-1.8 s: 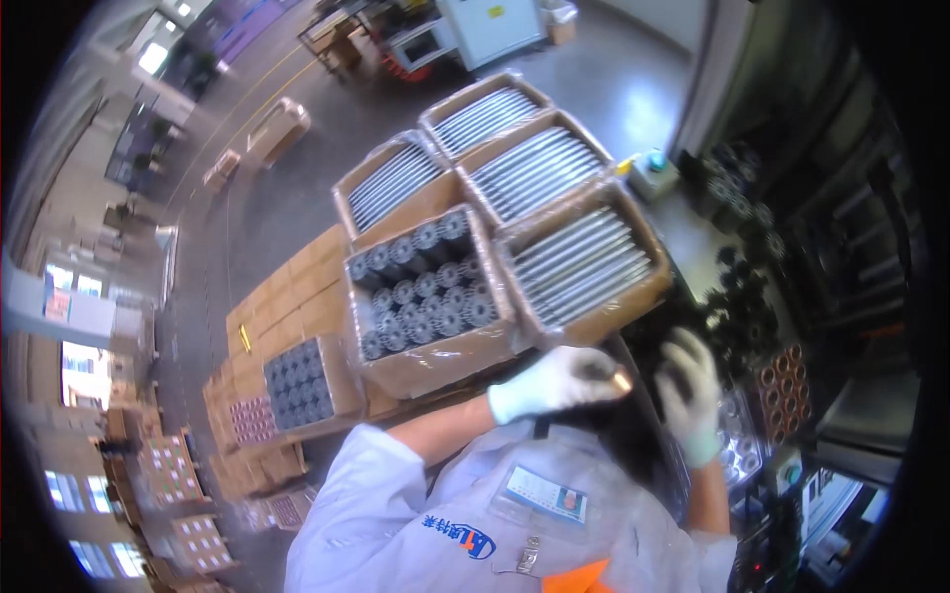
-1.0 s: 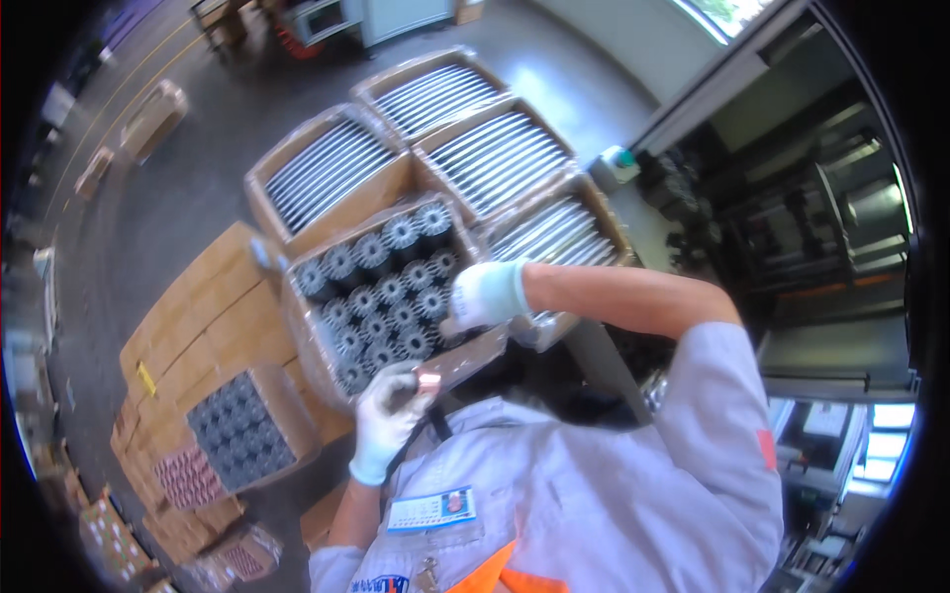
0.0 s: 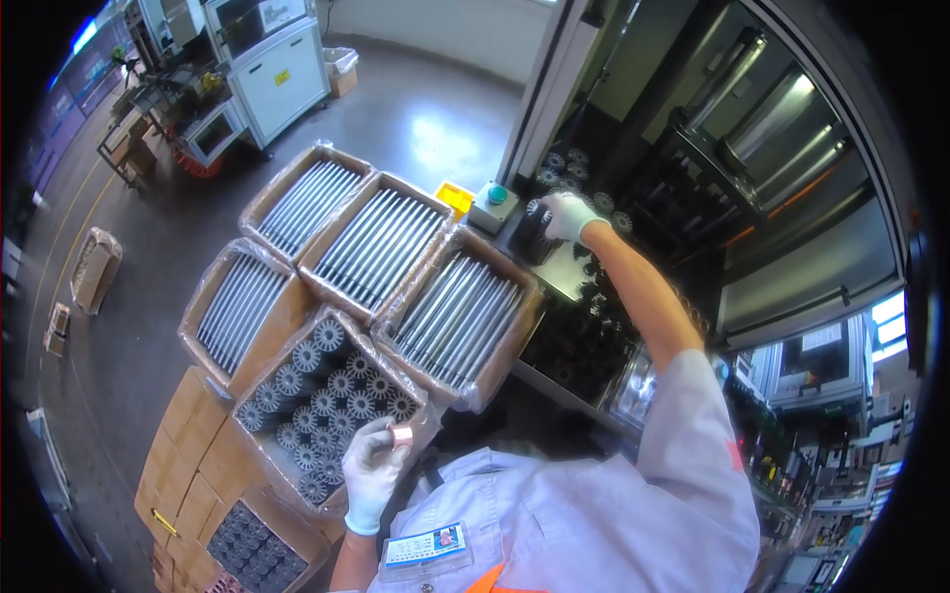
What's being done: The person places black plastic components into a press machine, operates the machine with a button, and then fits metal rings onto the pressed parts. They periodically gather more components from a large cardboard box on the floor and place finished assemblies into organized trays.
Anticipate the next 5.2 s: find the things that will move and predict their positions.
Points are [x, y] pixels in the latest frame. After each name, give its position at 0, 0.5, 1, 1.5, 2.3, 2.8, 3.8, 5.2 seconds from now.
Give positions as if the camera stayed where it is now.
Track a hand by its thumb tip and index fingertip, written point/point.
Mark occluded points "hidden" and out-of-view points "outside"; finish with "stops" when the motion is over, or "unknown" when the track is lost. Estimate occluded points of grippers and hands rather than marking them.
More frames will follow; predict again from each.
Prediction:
copper commutator ring: [401, 436] [364, 459] [297, 502] [296, 481] [436, 393] [495, 383] [580, 301] hidden
slotted steel rotor core: hidden hidden hidden [327, 458] [562, 251] [545, 227] [563, 225] [563, 225]
assembled rotor with shaft: hidden hidden hidden hidden hidden hidden [671, 205] [772, 456]
left hand: [404, 451]/[397, 440] [372, 472]/[361, 465] [303, 508]/[294, 498] [304, 489]/[298, 481] [441, 406]/[434, 392] [496, 398]/[488, 388] [579, 310]/[575, 303] [607, 203]/[599, 190]
right hand: [553, 234]/[540, 213] [464, 257]/[448, 237] [363, 468]/[325, 465] [358, 466]/[326, 461] [562, 266]/[553, 244] [544, 235]/[534, 233] [655, 199]/[671, 201] [762, 456]/[777, 456]

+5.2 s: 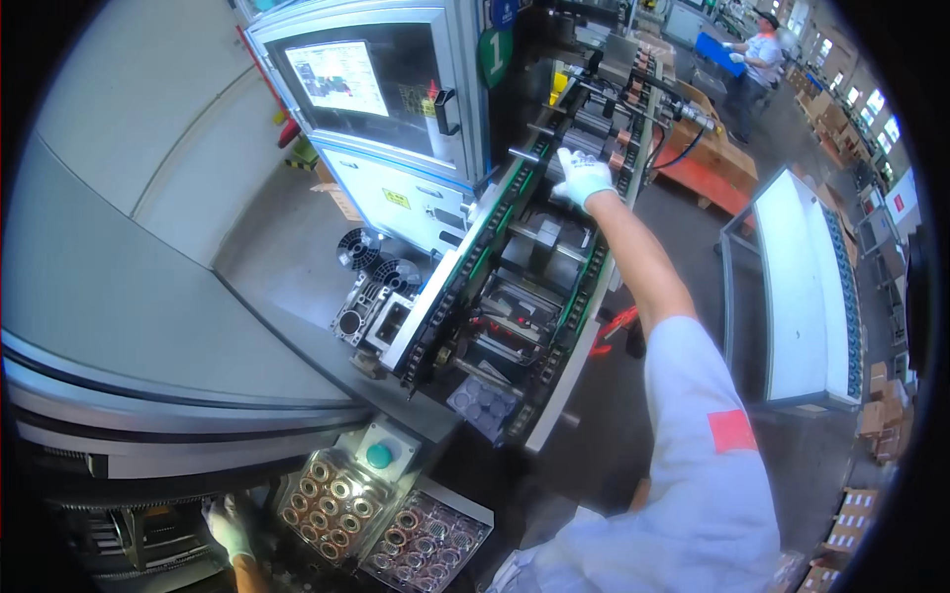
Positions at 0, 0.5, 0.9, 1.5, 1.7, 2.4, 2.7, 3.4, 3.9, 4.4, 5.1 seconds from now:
slotted steel rotor core: outside outside outside outside outside outside [194, 577] [197, 501] [197, 512] stops
black plastic star end cap: hidden hidden hidden [318, 581] [323, 584] [194, 483] [206, 508] hidden hidden hidden hidden
black plastic star end cap: hidden hidden hidden hidden hidden hidden hidden [285, 564] [292, 564] [192, 511] [187, 499]
steel shaft: hidden hidden hidden hidden hidden hidden hidden hidden outside outside [206, 569]
left hand: [229, 497]/[220, 498] [241, 495]/[230, 487] outside outside outside outside [215, 574]/[201, 579] [213, 504]/[197, 497] outside outside [234, 579]/[229, 568]
right hand: [561, 191]/[567, 156] [455, 453]/[428, 437] [339, 569]/[314, 557] [330, 583]/[315, 574] [332, 581]/[312, 573] [192, 477]/[181, 469] [219, 509]/[202, 486] [306, 569]/[287, 562] [304, 561]/[290, 564] [191, 510]/[184, 501] [207, 496]/[183, 494]

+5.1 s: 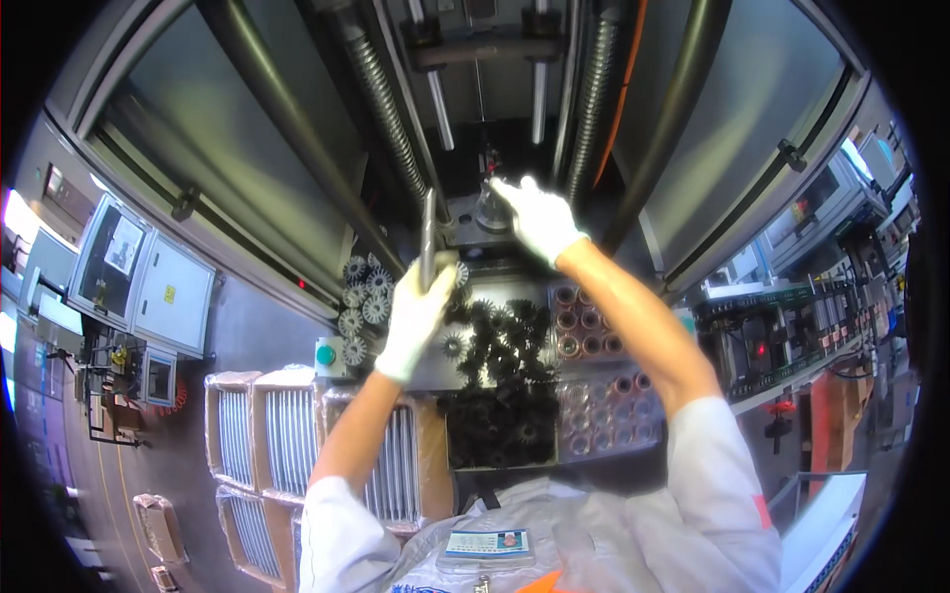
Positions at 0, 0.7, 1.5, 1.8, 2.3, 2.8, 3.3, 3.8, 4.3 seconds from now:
steel shaft: [429, 237] [443, 70] hidden hidden hidden hidden hidden hidden hidden
copper commutator ring: [623, 385] [623, 385] [623, 385] [620, 380] [536, 453] outside outside outside outside
slotted steel rotor core: hidden hidden hidden hidden hidden hidden outside [319, 572] [315, 536]
left hand: [454, 273]/[453, 263] [448, 62]/[459, 74] [605, 409]/[606, 391] [615, 397]/[612, 386] [543, 460]/[542, 450] outside outside outside outside
right hand: [523, 207]/[495, 181] [674, 398]/[669, 381] [662, 371]/[658, 348] [627, 433]/[624, 421] [597, 405]/[580, 392] outside [363, 587]/[345, 581] [333, 569]/[319, 562] [338, 525]/[323, 505]

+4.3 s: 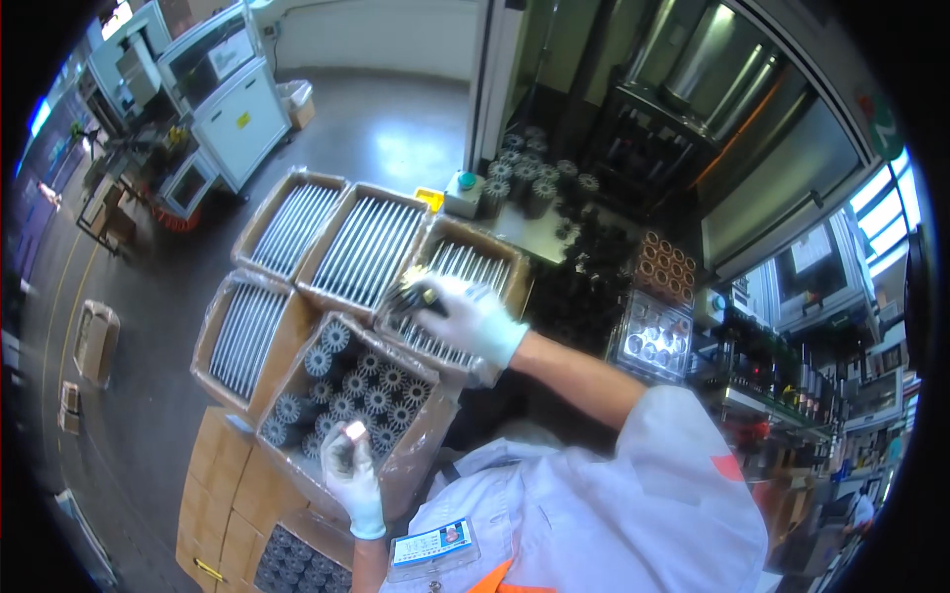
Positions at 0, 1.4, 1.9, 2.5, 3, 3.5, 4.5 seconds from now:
slotted steel rotor core: hidden hidden hidden [629, 161] [646, 145] [751, 315] hidden
copper commutator ring: [355, 431] [560, 318] [554, 288] [571, 275] [587, 216] [606, 163] hidden
slotted steel rotor core: [416, 296] [540, 213] [540, 213] [540, 213] hidden hidden hidden
left hand: [358, 443]/[347, 431] [551, 338]/[545, 327] [550, 299]/[547, 297] [559, 283]/[556, 286] [576, 222]/[569, 222] [605, 174]/[603, 169] [586, 185]/[593, 170]
right hand: [420, 314]/[418, 284] [550, 217]/[560, 206] [616, 207]/[625, 194] [608, 162]/[629, 161] [627, 148]/[641, 149] [727, 346]/[740, 347] [781, 369]/[798, 367]

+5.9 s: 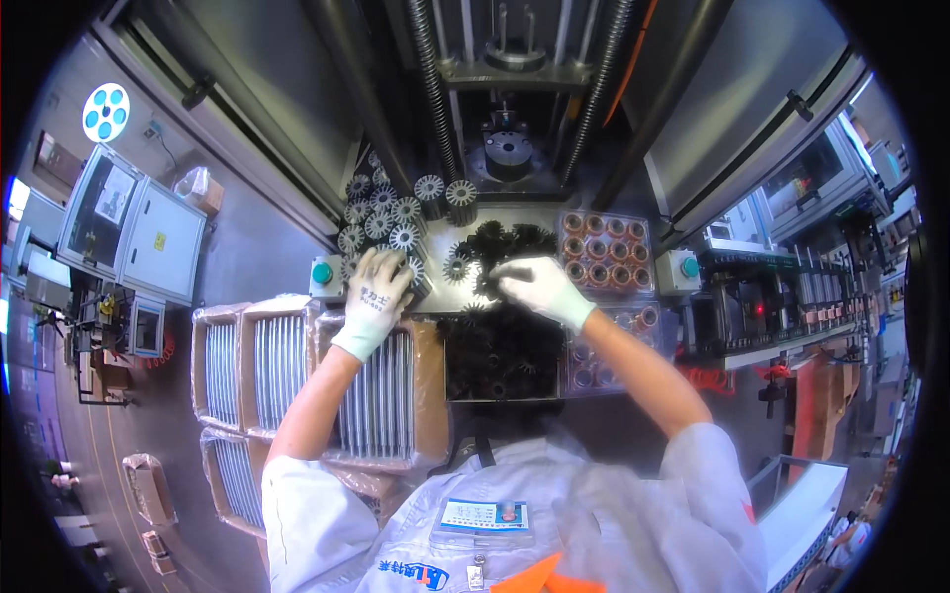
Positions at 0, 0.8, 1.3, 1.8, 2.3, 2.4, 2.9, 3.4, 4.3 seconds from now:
slotted steel rotor core: [411, 276] [430, 233] [502, 95] [501, 128] [509, 123] stops
black plastic star end cap: [491, 283] [511, 112] [517, 129] hidden hidden hidden hidden hidden hidden
black plastic star end cap: hidden hidden hidden hidden [433, 322] [435, 320] [524, 153] [509, 105] [511, 109]
steel shaft: hidden hidden hidden hidden [381, 370] [392, 369] [380, 387] [374, 339] [491, 12]
left hand: [406, 297]/[411, 272] [431, 266]/[414, 247] [506, 119]/[493, 98] [506, 138]/[499, 124] [389, 351]/[383, 335] [406, 351]/[398, 331] [398, 393]/[394, 384] [391, 363]/[388, 354] [517, 12]/[516, 30]
right hand: [505, 283]/[492, 277] [523, 113]/[514, 102] [566, 230]/[561, 213] [537, 278]/[529, 260] [444, 332]/[444, 329] [448, 331]/[441, 327] [524, 157]/[516, 151] [525, 104]/[508, 91] [673, 330]/[668, 314]

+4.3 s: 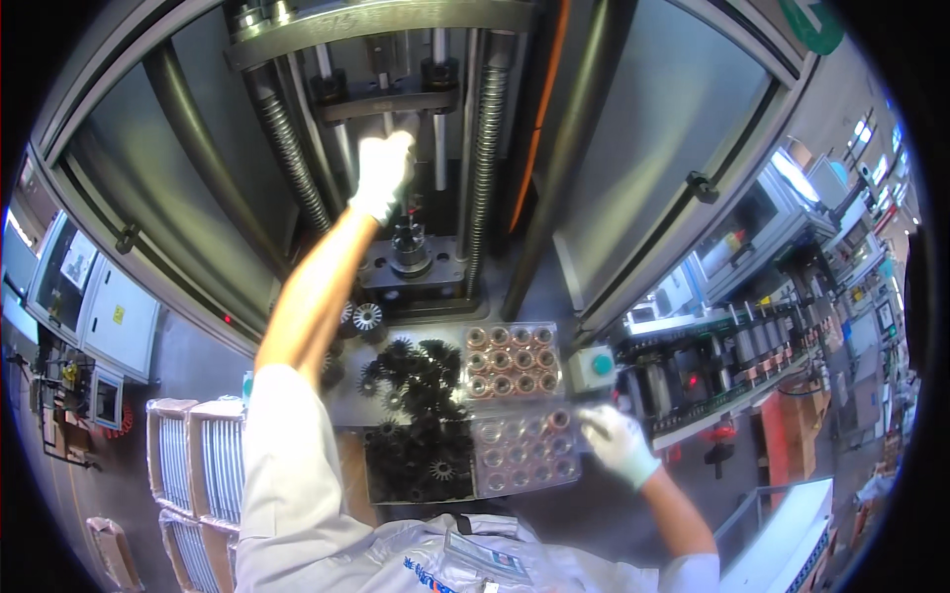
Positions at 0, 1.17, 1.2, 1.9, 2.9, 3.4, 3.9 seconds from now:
left hand: [413, 128]/[414, 148] [530, 536]/[540, 513] [526, 536]/[534, 511] outside outside stops
right hand: [587, 429]/[581, 414] [595, 465]/[605, 443] [590, 482]/[602, 463] outside outside outside outside

